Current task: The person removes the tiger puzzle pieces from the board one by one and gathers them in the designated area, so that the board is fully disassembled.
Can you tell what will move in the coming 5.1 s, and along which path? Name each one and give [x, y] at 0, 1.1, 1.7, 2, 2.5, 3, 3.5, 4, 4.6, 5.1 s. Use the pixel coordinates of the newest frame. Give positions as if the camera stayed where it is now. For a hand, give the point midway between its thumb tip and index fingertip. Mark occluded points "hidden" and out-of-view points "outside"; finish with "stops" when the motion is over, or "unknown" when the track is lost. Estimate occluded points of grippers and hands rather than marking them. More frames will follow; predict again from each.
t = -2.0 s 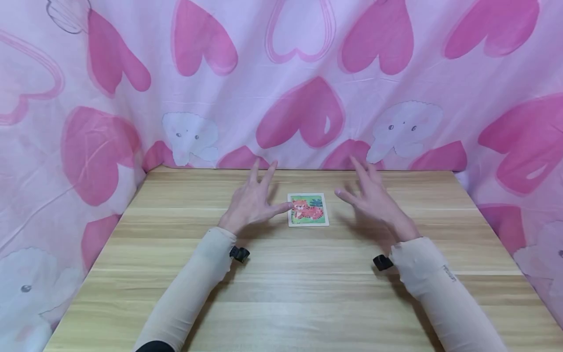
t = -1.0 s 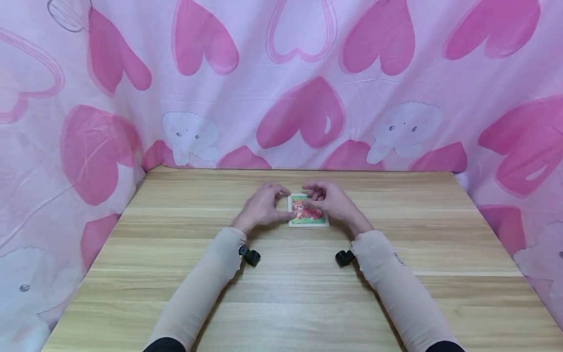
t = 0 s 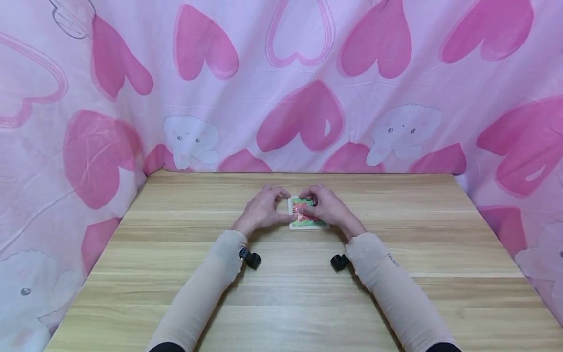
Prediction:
green and orange corner puzzle piece: [297, 203] [297, 201] [348, 178] [377, 180] [378, 200] stops
right hand: [300, 205] [301, 203] [353, 180] [382, 180] [385, 201] [384, 202] [385, 201] [384, 182] [342, 167] [310, 194]

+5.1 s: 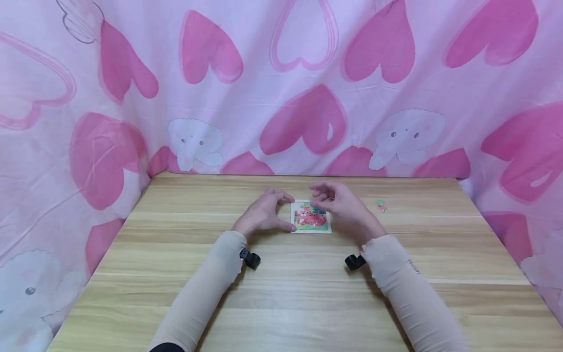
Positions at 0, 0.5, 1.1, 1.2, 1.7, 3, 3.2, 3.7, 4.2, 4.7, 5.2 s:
tiger face puzzle piece: [301, 215] [301, 215] [300, 216] [300, 216] [303, 214] [337, 181] [350, 177] [373, 179] [385, 200] [385, 213] [385, 216]
right hand: [312, 197] [305, 212] [303, 218] [302, 218] [303, 218] [341, 182] [354, 177] [378, 179] [389, 201] [392, 216] [390, 218]

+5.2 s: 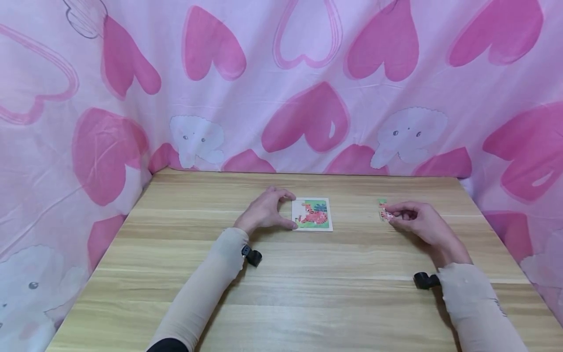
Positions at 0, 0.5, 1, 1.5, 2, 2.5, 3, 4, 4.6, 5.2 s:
tiger paw corner puzzle piece: [302, 224] [302, 224] [302, 224] [302, 224] [302, 224] [302, 224] [300, 223] [301, 222] [302, 219] [333, 197]
right hand: [391, 216] [391, 216] [391, 204] [354, 183] [311, 203] [305, 218] [303, 223] [302, 223] [304, 219] [336, 197]

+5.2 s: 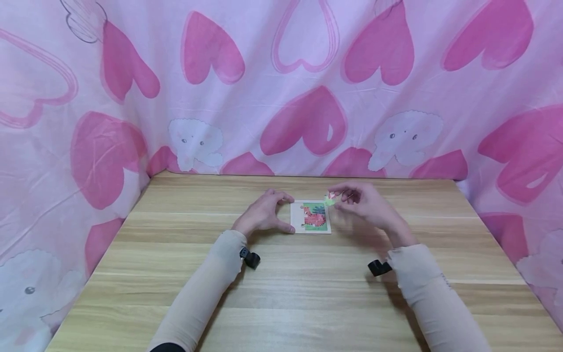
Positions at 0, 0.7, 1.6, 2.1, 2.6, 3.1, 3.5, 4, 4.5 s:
tiger paw corner puzzle piece: [331, 199] [378, 191] [387, 229] stops
right hand: [334, 199] [383, 191] [392, 231] [393, 231] [393, 231] [393, 232] [400, 219] [391, 191] [350, 179]

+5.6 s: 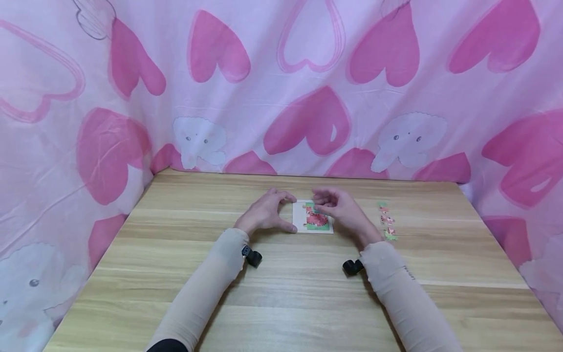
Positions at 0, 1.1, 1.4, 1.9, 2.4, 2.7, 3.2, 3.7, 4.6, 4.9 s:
right hand: [315, 200] [308, 209] [307, 210] [308, 208] [310, 207] [312, 207] [312, 207] [312, 207] [313, 206] [321, 200]

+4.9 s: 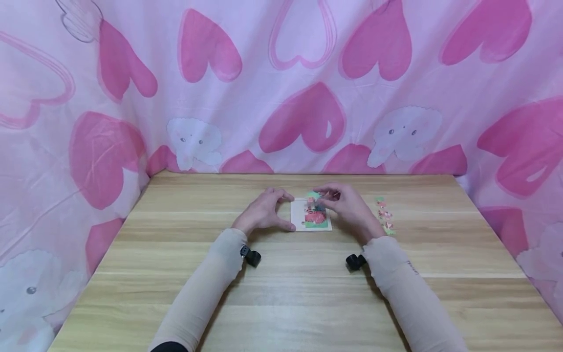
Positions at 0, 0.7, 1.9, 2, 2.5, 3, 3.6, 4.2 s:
green edge puzzle piece: [313, 197] [356, 183] [357, 199] [358, 199] [357, 200] [358, 200] [358, 201] hidden
right hand: [317, 197] [362, 184] [363, 198] [362, 199] [363, 200] [364, 200] [360, 187] [331, 183]

